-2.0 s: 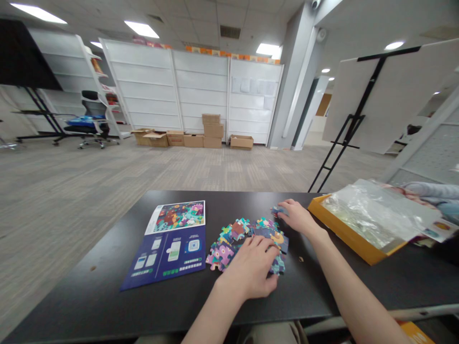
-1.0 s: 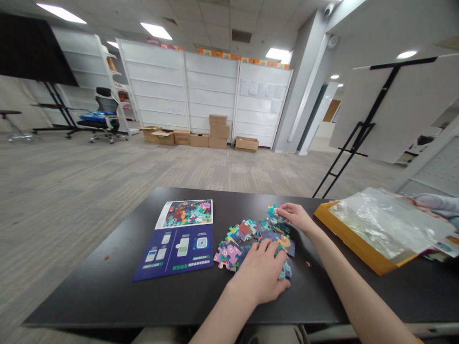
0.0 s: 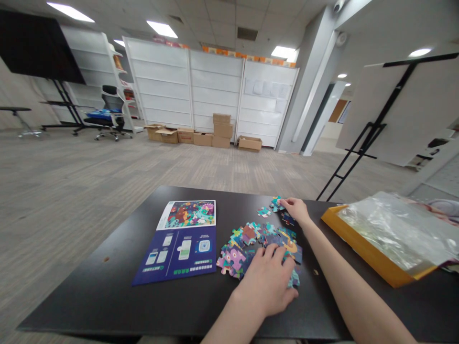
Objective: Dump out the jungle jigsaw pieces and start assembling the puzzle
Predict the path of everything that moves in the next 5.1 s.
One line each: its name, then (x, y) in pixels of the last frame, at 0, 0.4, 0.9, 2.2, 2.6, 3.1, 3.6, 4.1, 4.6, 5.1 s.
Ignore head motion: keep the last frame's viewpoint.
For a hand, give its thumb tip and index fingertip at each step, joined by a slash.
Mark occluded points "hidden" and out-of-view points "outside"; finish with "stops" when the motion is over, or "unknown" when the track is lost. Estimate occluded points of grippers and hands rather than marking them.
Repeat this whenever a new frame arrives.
blue and orange puzzle piece: hidden hidden hidden (278, 217) (233, 205) (230, 207) stops
left hand: (302, 296)/(294, 266) (302, 296)/(295, 267) (303, 297)/(295, 266) (301, 291)/(292, 264) (304, 287)/(289, 262) (305, 284)/(290, 263) (304, 284)/(290, 262) (309, 295)/(294, 264) (316, 308)/(304, 274) (332, 315)/(317, 281)
right hand: (280, 200)/(282, 206) (290, 199)/(291, 203) (293, 205)/(292, 206) (276, 218)/(279, 217) (236, 202)/(241, 202) (248, 202)/(251, 203) (261, 199)/(263, 200) (271, 206)/(273, 210) (290, 219)/(290, 221) (288, 218)/(285, 217)

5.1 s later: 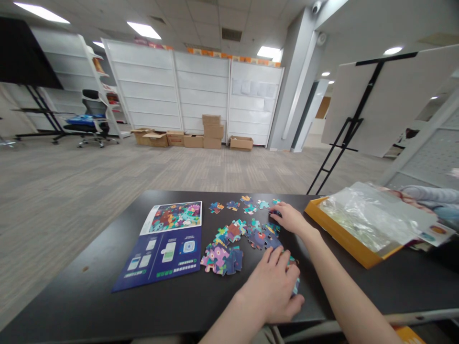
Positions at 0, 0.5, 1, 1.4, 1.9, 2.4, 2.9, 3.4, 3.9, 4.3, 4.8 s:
orange puzzle piece: hidden hidden hidden hidden hidden (279, 262) (279, 262) (276, 251) (300, 241) (303, 248) (303, 248)
light teal leaf puzzle piece: hidden hidden hidden hidden hidden (277, 287) (273, 281) (268, 270) (264, 274) (261, 277) (257, 281)
left hand: (309, 300)/(297, 269) (310, 299)/(298, 272) (303, 301)/(291, 274) (302, 302)/(292, 274) (300, 303)/(290, 275) (291, 307)/(288, 272) (284, 293)/(279, 258) (277, 278)/(268, 257) (279, 281)/(277, 260) (277, 279)/(276, 256) (276, 306)/(278, 269)
right hand: (273, 214)/(271, 213) (271, 226)/(270, 221) (277, 228)/(275, 218) (267, 223)/(264, 214) (275, 224)/(273, 220) (275, 242)/(276, 233) (277, 251)/(275, 238) (282, 258)/(275, 244) (294, 232)/(295, 233) (293, 240)/(297, 235) (285, 257)/(287, 240)

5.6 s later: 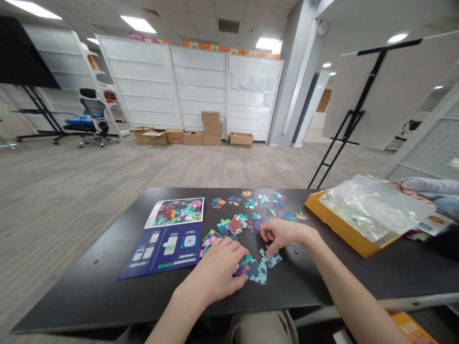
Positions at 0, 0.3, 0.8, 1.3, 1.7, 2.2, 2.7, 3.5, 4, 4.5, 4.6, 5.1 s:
blue puzzle picture sheet: (168, 237) (168, 237) (168, 237) (160, 238) (159, 237) stops
left hand: (244, 275)/(249, 260) (242, 262)/(246, 252) (251, 256)/(250, 246) (245, 239)/(240, 221) (241, 238)/(233, 222) (251, 244)/(245, 236) (255, 246)/(249, 231) (242, 236)/(237, 227) (244, 236)/(238, 229) (233, 246)/(235, 238) (219, 248)/(219, 234) (179, 242)/(180, 233)
right hand: (268, 262)/(269, 244) (265, 248)/(268, 239) (256, 232)/(253, 218) (244, 230)/(238, 220) (259, 225)/(257, 218) (261, 219)/(259, 214) (258, 216)/(259, 212) (268, 239)/(266, 230) (265, 239)/(260, 231) (259, 228)/(260, 225) (256, 227)/(258, 226) (252, 218)/(252, 221)

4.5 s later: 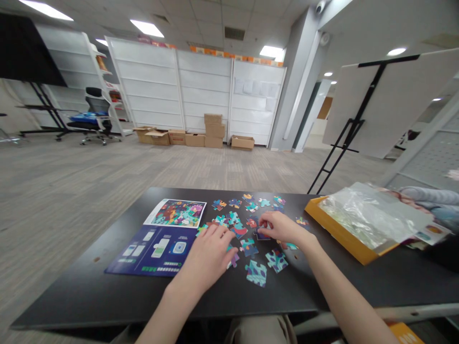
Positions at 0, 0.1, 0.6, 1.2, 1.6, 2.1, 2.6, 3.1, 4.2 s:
blue puzzle picture sheet: (161, 235) (161, 235) (161, 233) (151, 230) stops
left hand: (234, 248)/(236, 240) (220, 250)/(220, 235) (180, 243)/(181, 234) (213, 268)/(217, 245) (214, 262)/(222, 247) (209, 255)/(216, 243) (214, 258)/(221, 245) (218, 235)/(214, 223) (200, 221)/(199, 220)
right hand: (259, 231)/(261, 229) (257, 230)/(258, 229) (252, 221)/(252, 223) (225, 229)/(224, 231) (234, 256)/(233, 248) (223, 236)/(225, 231) (215, 233)/(210, 225) (217, 232)/(216, 218) (212, 276)/(209, 250)

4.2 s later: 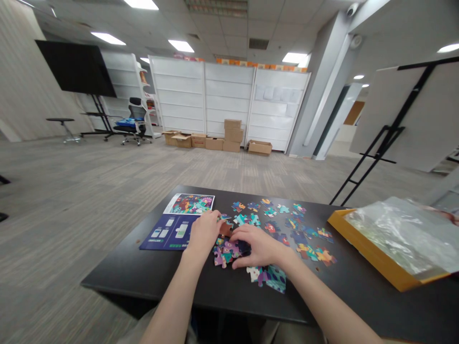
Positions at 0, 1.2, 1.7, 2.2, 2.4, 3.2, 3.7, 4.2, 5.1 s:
pink monster puzzle piece: (228, 251) (228, 251) (228, 251) (228, 251) (228, 251) (218, 245) (212, 235) (208, 257) (191, 241)
left hand: (221, 220)/(220, 218) (222, 225)/(227, 223) (218, 226)/(223, 223) (217, 231)/(222, 230) (220, 225)/(225, 225) (216, 249)/(219, 237) (211, 235)/(212, 229) (205, 263)/(209, 257) (187, 246)/(187, 245)
right hand: (232, 271)/(230, 247) (234, 259)/(231, 243) (234, 258)/(231, 243) (234, 257)/(231, 242) (234, 258)/(231, 243) (239, 247)/(238, 238) stops

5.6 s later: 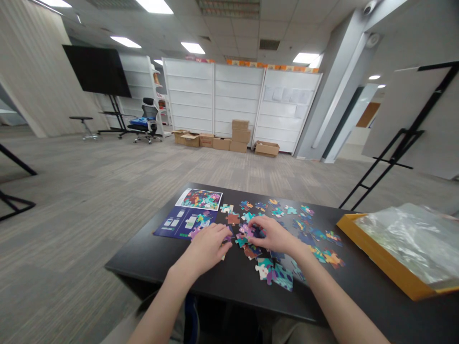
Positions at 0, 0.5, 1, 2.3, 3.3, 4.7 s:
pink and purple puzzle piece: (246, 231) (252, 225) (252, 222) (251, 234) (238, 233) (244, 241)
teal and coral puzzle piece: hidden (243, 235) (241, 234) (241, 261) stops
left hand: (229, 242)/(231, 238) (240, 244)/(239, 235) (236, 241)/(240, 233) (240, 274)/(240, 262) (232, 239)/(230, 237) (233, 229)/(237, 227)
right hand: (249, 239)/(249, 230) (253, 233)/(252, 225) (253, 229)/(254, 222) (254, 243)/(253, 234) (240, 240)/(241, 233) (249, 245)/(246, 240)

